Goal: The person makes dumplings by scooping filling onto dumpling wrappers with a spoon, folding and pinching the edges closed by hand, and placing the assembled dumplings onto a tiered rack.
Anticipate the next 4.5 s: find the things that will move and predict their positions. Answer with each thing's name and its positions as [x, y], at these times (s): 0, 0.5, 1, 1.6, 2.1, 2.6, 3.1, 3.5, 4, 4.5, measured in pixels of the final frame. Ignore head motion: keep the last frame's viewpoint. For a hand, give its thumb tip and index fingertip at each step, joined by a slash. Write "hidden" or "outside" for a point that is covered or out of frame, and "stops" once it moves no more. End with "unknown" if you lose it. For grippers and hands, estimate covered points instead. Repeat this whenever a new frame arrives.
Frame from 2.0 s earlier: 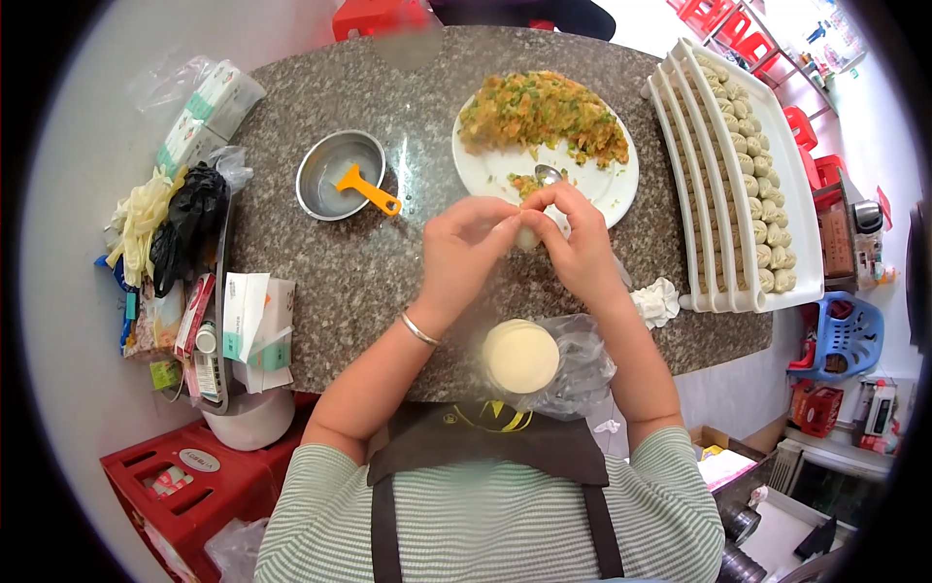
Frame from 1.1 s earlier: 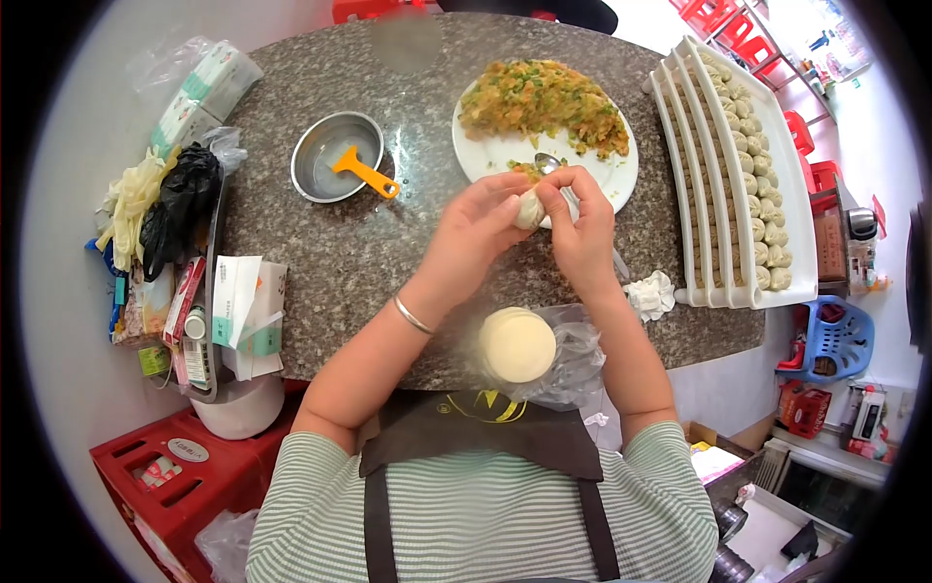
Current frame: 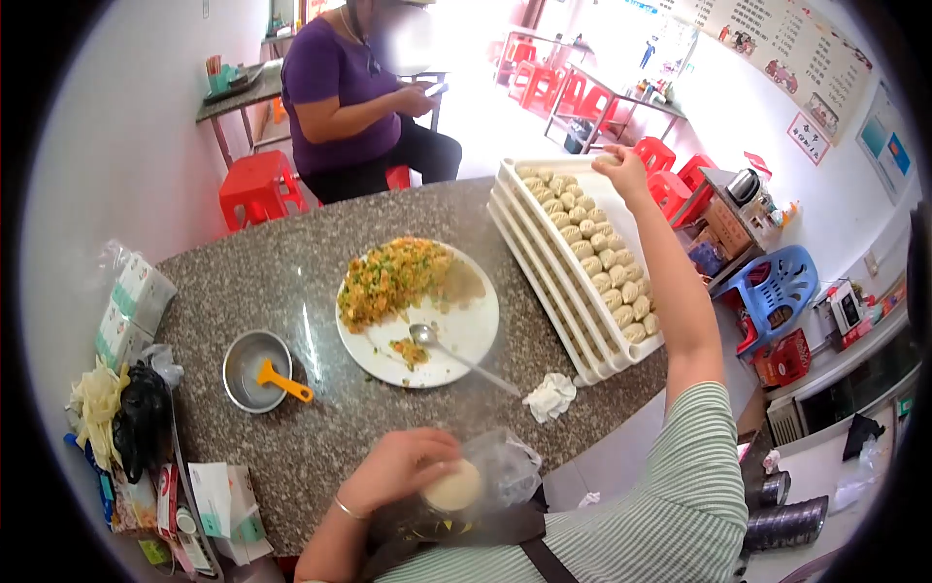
metal spoon: [457, 359] [457, 359] [457, 359] [447, 340] [444, 329] [430, 399] [458, 332] [473, 359] [425, 399] [426, 405]
pleated dumpling: [606, 162] [580, 167] hidden hidden hidden hidden hidden hidden hidden hidden
dumpling wrapper / dumpling: [453, 484] [453, 484] [459, 484] [419, 424] [391, 413] [401, 390] stops
left hand: [453, 468]/[454, 457] [454, 470]/[452, 456] [454, 480]/[457, 475] [413, 421]/[416, 404] [373, 417]/[385, 400] [373, 388]/[394, 371] [375, 390]/[397, 376] [374, 391]/[394, 376] [362, 390]/[388, 373] [376, 400]/[389, 382]
right hand: [590, 165]/[601, 151] [568, 169]/[571, 163] [560, 166]/[559, 160] [475, 357]/[465, 338] [470, 338]/[459, 328] [472, 413]/[456, 399] [488, 354]/[480, 339] [500, 363]/[490, 347] [462, 418]/[446, 401] [466, 426]/[449, 411]

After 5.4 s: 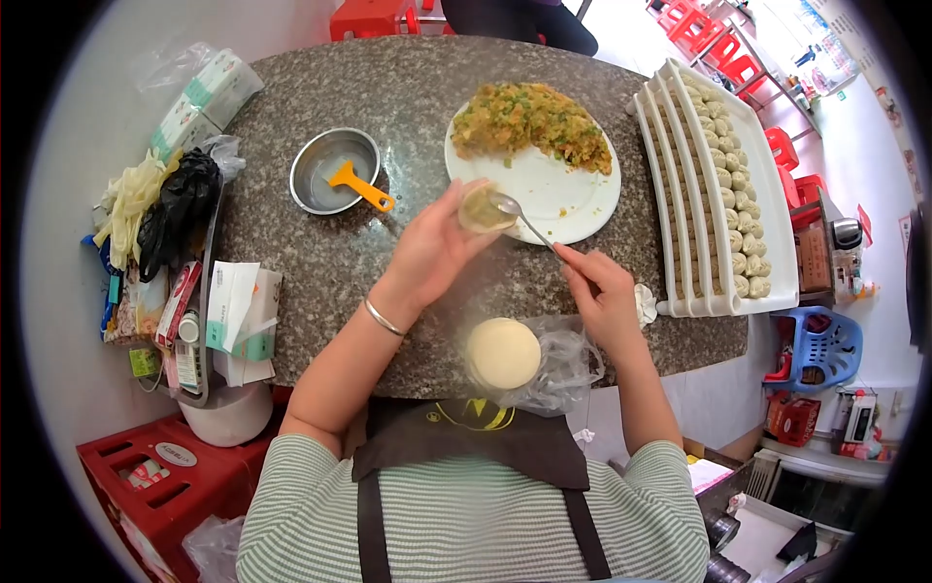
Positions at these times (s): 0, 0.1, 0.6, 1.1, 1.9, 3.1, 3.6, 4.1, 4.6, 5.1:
metal spoon: [533, 229] [538, 222] [555, 209] [559, 171] stops
dumpling wrapper / dumpling: [486, 208] [483, 207] [485, 205] [503, 215] [503, 209] [536, 194] [535, 204] [540, 211] [539, 213] [532, 207]
left hand: [456, 183]/[493, 183] [454, 184]/[489, 182] [492, 218]/[494, 186] [499, 227]/[500, 193] [496, 225]/[506, 209] [525, 201]/[530, 192] [523, 210]/[529, 196] [527, 217]/[534, 204] [524, 216]/[527, 198] [524, 205]/[521, 193]
right hand: [571, 272]/[561, 248] [574, 271]/[566, 245] [585, 253]/[580, 231] [527, 225]/[526, 210] [519, 212]/[519, 205] [552, 198]/[555, 193] [546, 202]/[551, 200] [548, 202]/[550, 201] [549, 201]/[550, 205] [546, 201]/[546, 197]

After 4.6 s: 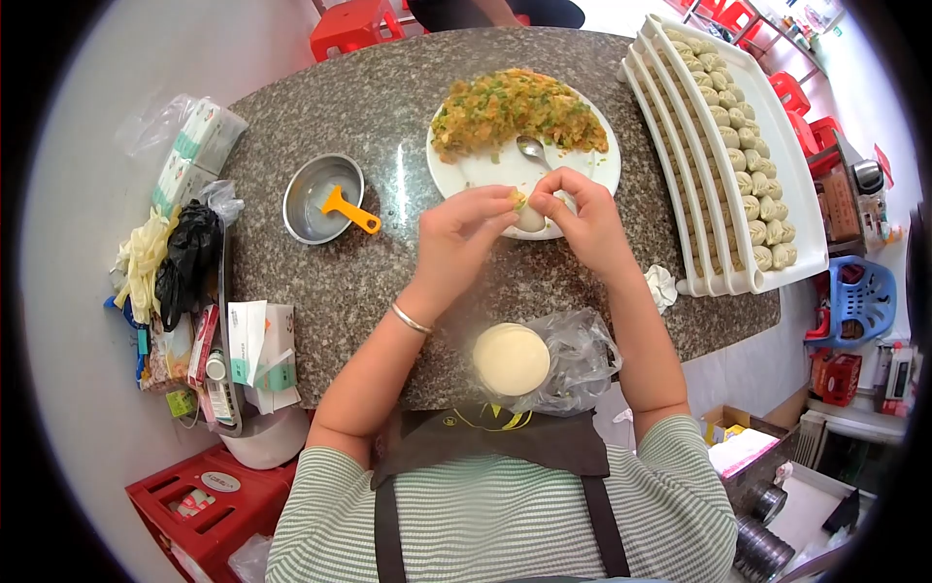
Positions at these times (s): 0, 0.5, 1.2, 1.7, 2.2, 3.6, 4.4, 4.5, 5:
left hand: [509, 217]/[510, 198] [505, 207]/[500, 194] [509, 217]/[505, 208] [507, 220]/[509, 206] [504, 214]/[500, 204] [501, 207]/[498, 193] stops
right hand: [534, 197]/[537, 200] [530, 198]/[531, 192] [529, 199]/[532, 194] [534, 201]/[536, 197] [529, 204]/[530, 198] [524, 198]/[528, 200] [529, 196]/[531, 195] [538, 188]/[535, 188] [513, 250]/[521, 195]

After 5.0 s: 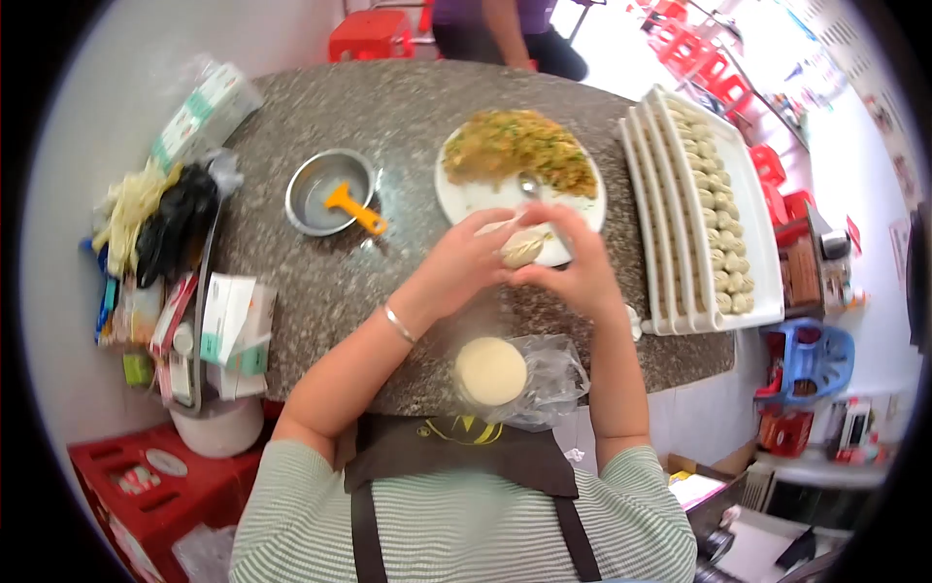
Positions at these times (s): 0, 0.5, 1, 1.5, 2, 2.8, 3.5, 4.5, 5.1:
metal spoon: [536, 191] [536, 191] [536, 191] [536, 191] [536, 191] [536, 191] [547, 216] [547, 251] [530, 243]
dumpling wrapper / dumpling: [524, 246] [782, 274] [758, 300] [746, 303] stops
dumpling wrapper / dumpling: [491, 370] [491, 370] [491, 370] [491, 370] [493, 370] [486, 345] [475, 281] [456, 285] [483, 268]
left hand: [505, 225]/[520, 218] [505, 368]/[508, 352] [498, 370]/[501, 345] [484, 369]/[488, 338] [476, 378]/[483, 353] [424, 301]/[477, 293] [454, 273]/[474, 260] [439, 277]/[458, 267] [462, 257]/[487, 251]
right hand: [515, 267]/[529, 221] [769, 275]/[785, 256] [767, 289]/[766, 298] [781, 292]/[782, 279] [518, 355]/[521, 350] [524, 352]/[527, 349] [560, 245]/[561, 217] [573, 284]/[566, 269] [556, 279]/[549, 265]

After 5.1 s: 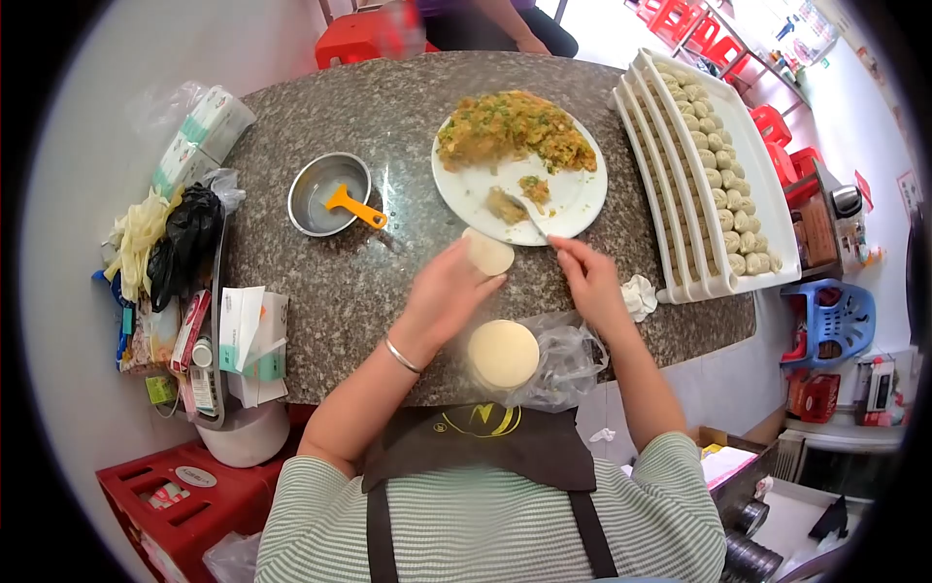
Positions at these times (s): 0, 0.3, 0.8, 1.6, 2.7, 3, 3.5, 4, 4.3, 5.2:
metal spoon: [533, 222] [520, 259] [507, 263] [519, 246] [512, 206] [510, 192] stops
dumpling wrapper / dumpling: [488, 251] [481, 245] [470, 254] [459, 229] [491, 199] [487, 202] [494, 211] [491, 216] [502, 214] [494, 221]
left hand: [464, 241]/[489, 234] [468, 233]/[490, 220] [442, 229]/[475, 228] [468, 241]/[456, 208] [481, 217]/[485, 194] [475, 212]/[478, 198] [482, 221]/[483, 204] [482, 220]/[482, 203] [491, 226]/[492, 210] [485, 222]/[478, 204]
right hand: [563, 255]/[554, 241] [556, 293]/[544, 274] [546, 292]/[532, 271] [554, 278]/[544, 258] [505, 202]/[504, 198] [505, 202]/[510, 193] [508, 210]/[509, 204] [506, 214]/[510, 209] [515, 208]/[517, 206] [505, 215]/[509, 210]

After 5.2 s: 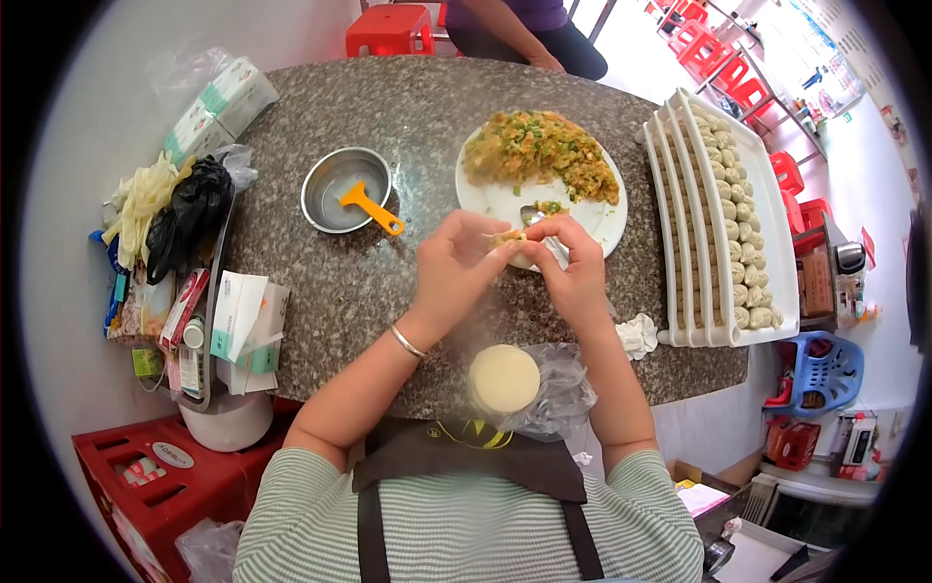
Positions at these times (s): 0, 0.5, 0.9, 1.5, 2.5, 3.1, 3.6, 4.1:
left hand: [507, 247]/[502, 226] [515, 254]/[515, 241] [513, 257]/[515, 246] [516, 253]/[514, 235] stops

